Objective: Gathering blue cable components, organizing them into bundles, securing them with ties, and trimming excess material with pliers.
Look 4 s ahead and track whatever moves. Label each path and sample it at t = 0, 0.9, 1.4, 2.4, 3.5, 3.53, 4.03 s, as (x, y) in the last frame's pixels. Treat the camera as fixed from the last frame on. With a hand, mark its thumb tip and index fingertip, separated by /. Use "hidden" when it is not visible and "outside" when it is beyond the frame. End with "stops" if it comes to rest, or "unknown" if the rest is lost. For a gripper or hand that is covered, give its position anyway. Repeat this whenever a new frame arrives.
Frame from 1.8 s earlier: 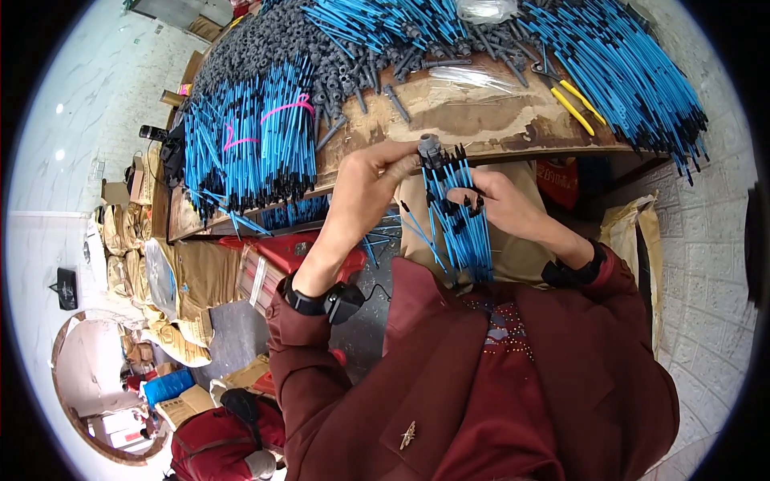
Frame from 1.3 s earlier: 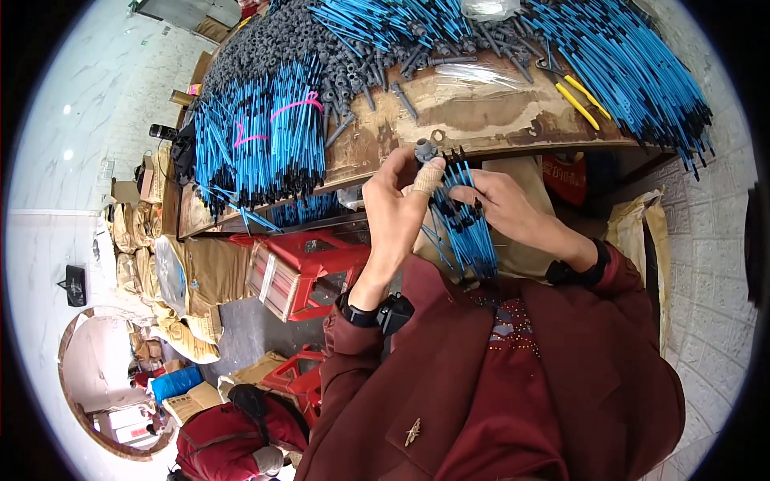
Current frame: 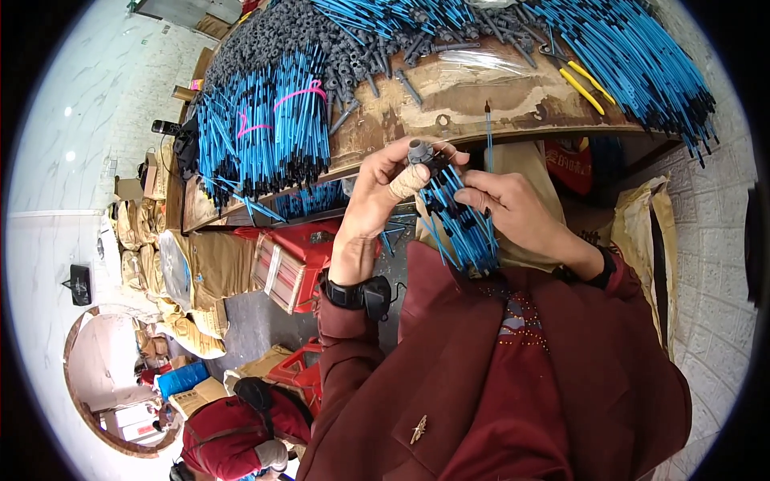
bundle of blue ribs with black tips: (457, 214) (415, 248) (450, 208) (454, 209) (442, 224) stops
yellow-handled pliers: (576, 78) (576, 78) (576, 78) (572, 74) (469, 225) stops
left hand: (431, 169)/(448, 150) (398, 222)/(380, 201) (459, 176)/(453, 157) (458, 173)/(450, 165) (452, 183)/(442, 175) stops
right hand: (459, 198)/(471, 199) (414, 229)/(409, 219) (461, 192)/(462, 182) (577, 86)/(588, 74) (459, 228)/(453, 196) (459, 229)/(453, 196) (466, 226)/(448, 195)

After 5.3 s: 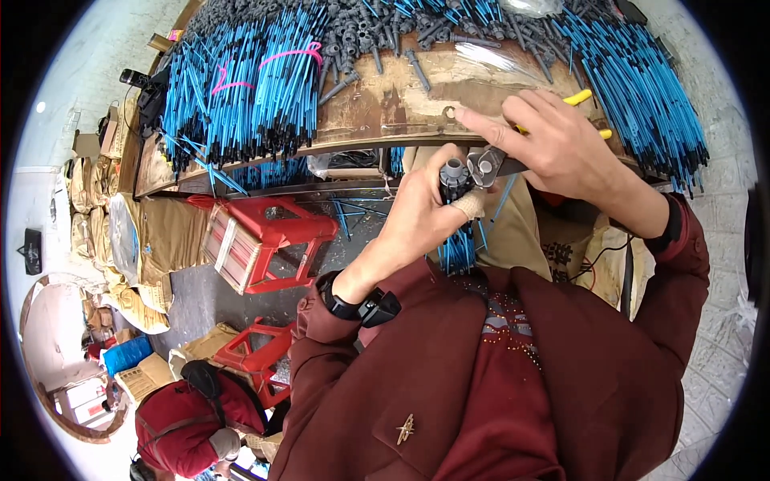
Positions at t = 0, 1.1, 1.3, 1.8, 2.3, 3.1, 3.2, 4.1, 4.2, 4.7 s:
bundle of blue ribs with black tips: (456, 231) (457, 225) (457, 224) (459, 227) (455, 222) (459, 215) (458, 216) (458, 237) (459, 229) (456, 239)
yellow-handled pliers: (523, 144) (520, 135) (519, 126) (537, 157) (512, 157) (519, 155) (519, 154) (537, 212) (537, 189) (532, 208)
left hand: (481, 195)/(475, 177) (482, 183)/(474, 174) (481, 182)/(475, 172) (483, 191)/(479, 177) (485, 186)/(476, 174) (464, 175)/(462, 140) (463, 174)/(465, 143) (476, 211)/(469, 186) (476, 195)/(468, 171) (467, 218)/(468, 183)
right hand: (517, 141)/(460, 105) (524, 132)/(490, 79) (516, 128)/(484, 76) (534, 163)/(504, 123) (522, 181)/(501, 130) (533, 173)/(505, 124) (532, 174)/(505, 124) (532, 226)/(522, 185) (522, 221)/(516, 180) (520, 256)/(499, 219)

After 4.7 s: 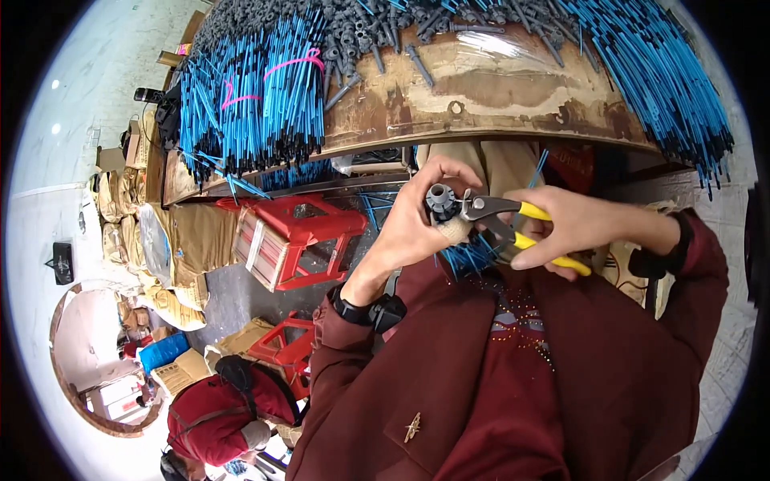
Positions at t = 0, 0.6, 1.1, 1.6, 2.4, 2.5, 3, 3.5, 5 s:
bundle of blue ribs with black tips: (461, 244) (475, 225) (473, 216) (465, 233) (470, 247) (472, 245) (446, 234) (473, 251) (470, 244)
yellow-handled pliers: (521, 224) (538, 197) (533, 167) (538, 199) (546, 225) (550, 222) (535, 199) (539, 231) (539, 234)
left hand: (473, 222)/(473, 185) (507, 206)/(499, 160) (503, 197)/(499, 157) (495, 216)/(494, 162) (503, 227)/(487, 208) (506, 226)/(490, 207) (457, 196)/(438, 179) (503, 235)/(488, 205) (500, 222)/(512, 189)
right hand: (530, 261)/(510, 220) (543, 239)/(533, 200) (546, 187)/(543, 143) (546, 215)/(546, 193) (538, 239)/(564, 263) (545, 239)/(571, 261) (527, 213)/(530, 216) (537, 246)/(524, 221) (547, 253)/(528, 236)

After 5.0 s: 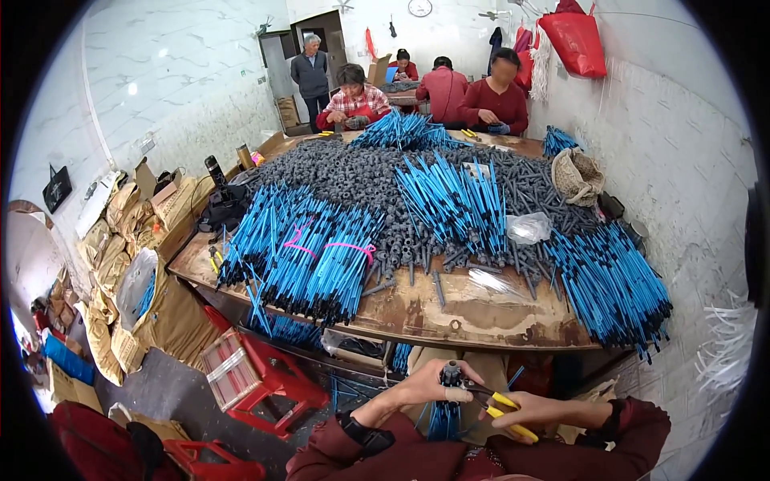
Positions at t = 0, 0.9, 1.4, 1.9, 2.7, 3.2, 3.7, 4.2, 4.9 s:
bundle of blue ribs with black tips: (446, 411) (441, 408) (436, 404) (442, 412) (445, 400) (452, 406) (429, 383) (432, 382) (449, 420)
yellow-handled pliers: (497, 406) (492, 401) (479, 399) (493, 400) (497, 386) (503, 382) (543, 340) (563, 326) (563, 326)
left hand: (471, 396)/(481, 377) (464, 394)/(470, 377) (457, 404)/(457, 384) (464, 407)/(460, 389) (469, 387)/(459, 376) (479, 393)/(465, 380) (421, 330)/(415, 329) (349, 321)/(361, 331) (415, 419)/(427, 408)
right hand: (502, 416)/(488, 411) (492, 417)/(486, 409) (473, 412)/(486, 422) (487, 407)/(504, 418) (488, 394)/(502, 399) (500, 390)/(517, 393) (533, 352)/(544, 340) (468, 394)/(481, 343) (438, 436)/(444, 411)

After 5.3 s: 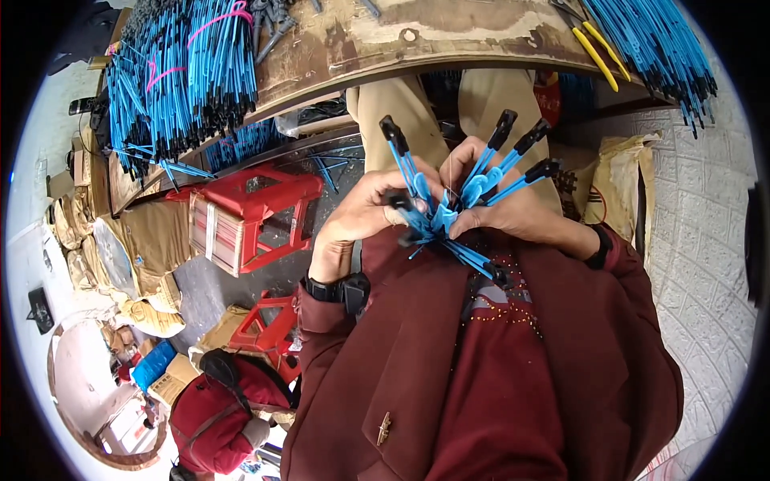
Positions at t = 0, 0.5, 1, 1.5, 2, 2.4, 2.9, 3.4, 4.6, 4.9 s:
bundle of blue ribs with black tips: (452, 210) (462, 224) (457, 234) (468, 211) (457, 183) (406, 149) (408, 161) (466, 208) (474, 225) (472, 223)
gray plastic notched tube: (369, 6) (369, 6) (369, 6) (369, 6) (369, 6) (369, 6) outside (465, 173) (475, 210) (476, 212)
left hand: (423, 221)/(437, 193) (450, 226)/(449, 212) (442, 218)/(445, 217) (442, 223)/(448, 203) (455, 198)/(449, 180) (393, 170)/(401, 157) (400, 179)/(411, 167) (463, 227)/(456, 202) (472, 235)/(455, 206) (469, 235)/(452, 207)
right hand: (449, 240)/(454, 181) (474, 247)/(465, 205) (473, 257)/(467, 227) (474, 216)/(475, 194) (468, 193)/(466, 174) outside (386, 7)/outside (472, 162)/(459, 156) (484, 192)/(481, 195) (488, 201)/(486, 198)

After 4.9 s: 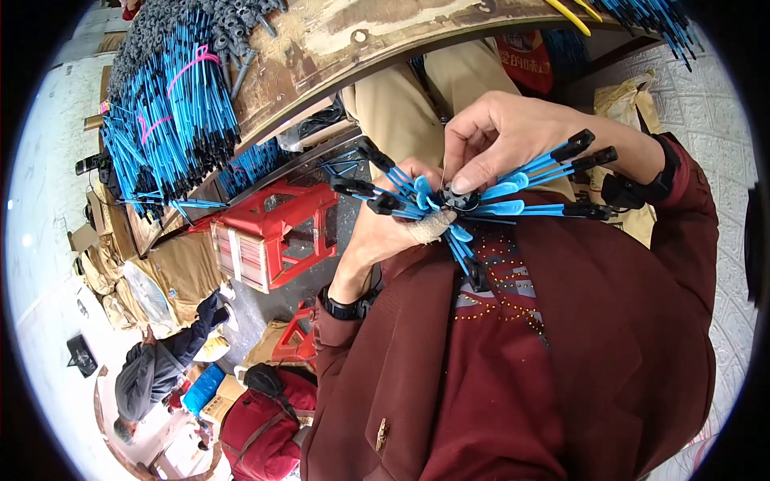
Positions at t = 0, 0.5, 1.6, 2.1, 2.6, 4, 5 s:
bundle of blue ribs with black tips: (457, 209) (457, 209) (447, 213) (437, 222) (448, 238) (434, 130) (436, 149)
gray plastic notched tube: (458, 197) (459, 198) (446, 207) (440, 216) (448, 237) (427, 132) (429, 158)
left hand: (456, 221)/(434, 196) (454, 217)/(436, 189) (401, 235)/(424, 194) (416, 226)/(420, 206) (428, 240)/(422, 220) (445, 143)/(413, 121) (438, 169)/(430, 148)
right hand: (459, 185)/(461, 181) (459, 191)/(457, 179) (454, 222)/(437, 193) (449, 234)/(429, 203) (457, 249)/(434, 225) (439, 144)/(435, 101) (462, 144)/(461, 148)

